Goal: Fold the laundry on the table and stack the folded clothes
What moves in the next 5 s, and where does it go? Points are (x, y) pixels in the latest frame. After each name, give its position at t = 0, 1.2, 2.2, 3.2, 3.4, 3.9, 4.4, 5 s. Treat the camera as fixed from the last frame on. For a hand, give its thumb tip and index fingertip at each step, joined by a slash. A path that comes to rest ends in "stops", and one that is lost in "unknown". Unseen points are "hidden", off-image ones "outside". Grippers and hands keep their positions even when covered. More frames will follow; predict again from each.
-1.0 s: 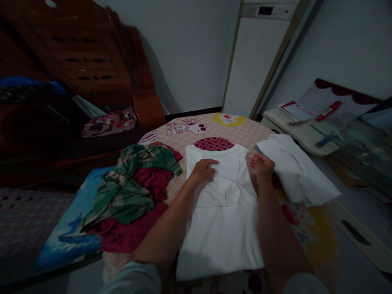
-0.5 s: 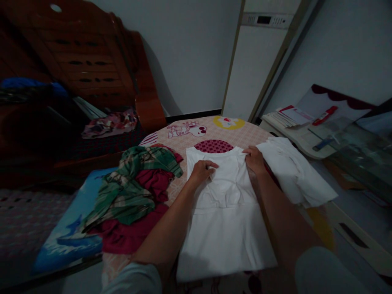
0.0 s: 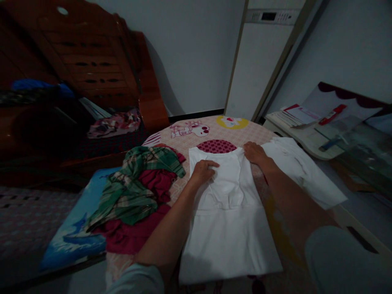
white T-shirt: (225, 214) (223, 210) (223, 212) (223, 211) (224, 211) (226, 207) stops
left hand: (211, 173)/(218, 167) (208, 169)/(214, 164) (223, 188)/(237, 183) (226, 190)/(223, 165) (225, 192)/(223, 164) (214, 184)/(216, 169) (209, 216)/(210, 206) (210, 221)/(215, 213)
right hand: (246, 150)/(244, 149) (229, 169)/(230, 159) (232, 168)/(230, 159) (225, 173)/(230, 159) (223, 177)/(229, 160) (239, 181)/(236, 172) (242, 211)/(241, 202) (256, 218)/(250, 214)

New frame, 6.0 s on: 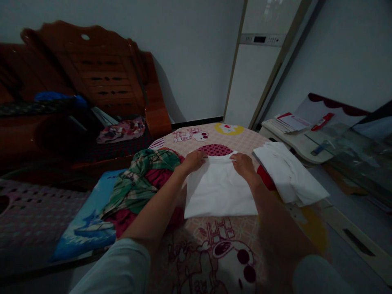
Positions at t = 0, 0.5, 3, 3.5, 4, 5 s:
left hand: (203, 161)/(206, 157) (209, 166)/(211, 158) unknown
right hand: (235, 160)/(230, 159) (229, 166)/(226, 160) unknown

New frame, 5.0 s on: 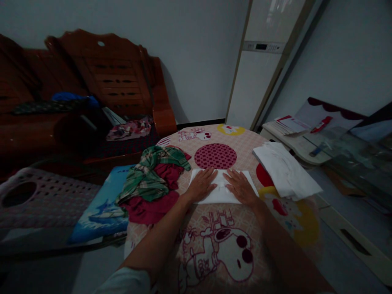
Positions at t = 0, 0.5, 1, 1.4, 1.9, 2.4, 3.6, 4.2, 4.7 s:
left hand: (216, 185)/(217, 172) (216, 186)/(217, 173) (216, 185)/(217, 172) (216, 184)/(217, 172) (215, 184)/(217, 172) (215, 184)/(217, 172) (216, 185)/(217, 172) (193, 175)/(193, 170) (197, 177)/(195, 175)
right hand: (227, 185)/(222, 175) (225, 189)/(220, 177) (225, 188)/(220, 177) (224, 188)/(220, 176) (224, 188)/(220, 176) (223, 188)/(220, 177) (224, 188)/(221, 176) (245, 172)/(244, 167) (242, 176)/(246, 174)

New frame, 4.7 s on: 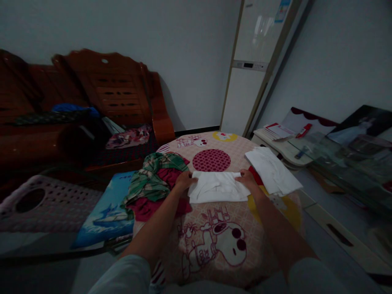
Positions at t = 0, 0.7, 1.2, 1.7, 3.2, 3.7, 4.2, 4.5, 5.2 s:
white T-shirt: (218, 187) (243, 179) (282, 170) (273, 168) stops
green plaid garment: (151, 178) (151, 178) (151, 178) (151, 178) (177, 183) (225, 191) (223, 186) (221, 187) (218, 188)
left hand: (196, 180)/(193, 178) (215, 166)/(215, 167) (262, 160)/(264, 147) (225, 201)/(228, 191) (216, 192)/(218, 193) (210, 211)/(215, 201) (201, 179)/(201, 173) (215, 200)/(219, 185) (206, 172)/(207, 175)
right hand: (236, 178)/(239, 176) (260, 181)/(261, 179) unknown

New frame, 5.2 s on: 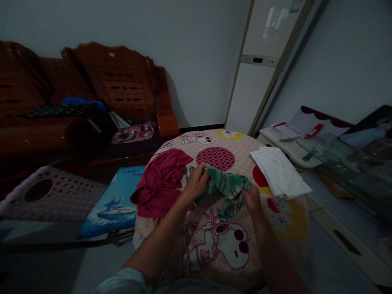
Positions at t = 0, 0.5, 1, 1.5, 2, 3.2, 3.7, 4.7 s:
green plaid garment: (222, 188) (236, 207) (214, 188) (216, 188) (216, 169) (223, 180) (222, 185) (221, 186)
left hand: (210, 170)/(211, 174) (217, 179)/(219, 181) (185, 176)/(185, 170) (183, 162)/(184, 161) (189, 150)/(187, 141) (192, 199)/(197, 197) (199, 217)/(197, 220) (221, 152)/(219, 149)
right hand: (239, 188)/(238, 184) (265, 168)/(264, 164) (238, 171)/(239, 168) (246, 157)/(246, 159) (242, 143)/(243, 140) (264, 187)/(267, 190) (265, 187)/(264, 188) (237, 186)/(237, 189)

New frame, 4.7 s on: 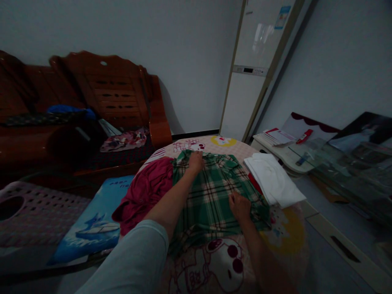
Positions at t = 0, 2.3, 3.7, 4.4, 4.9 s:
left hand: (214, 161)/(211, 157) (217, 200)/(219, 189) (195, 240)/(201, 238) (198, 238)/(203, 228) (205, 235)/(206, 238)
right hand: (231, 196)/(231, 199) (231, 166)/(232, 158) (234, 237)/(229, 239) (244, 236)/(239, 239) (227, 230)/(222, 222)

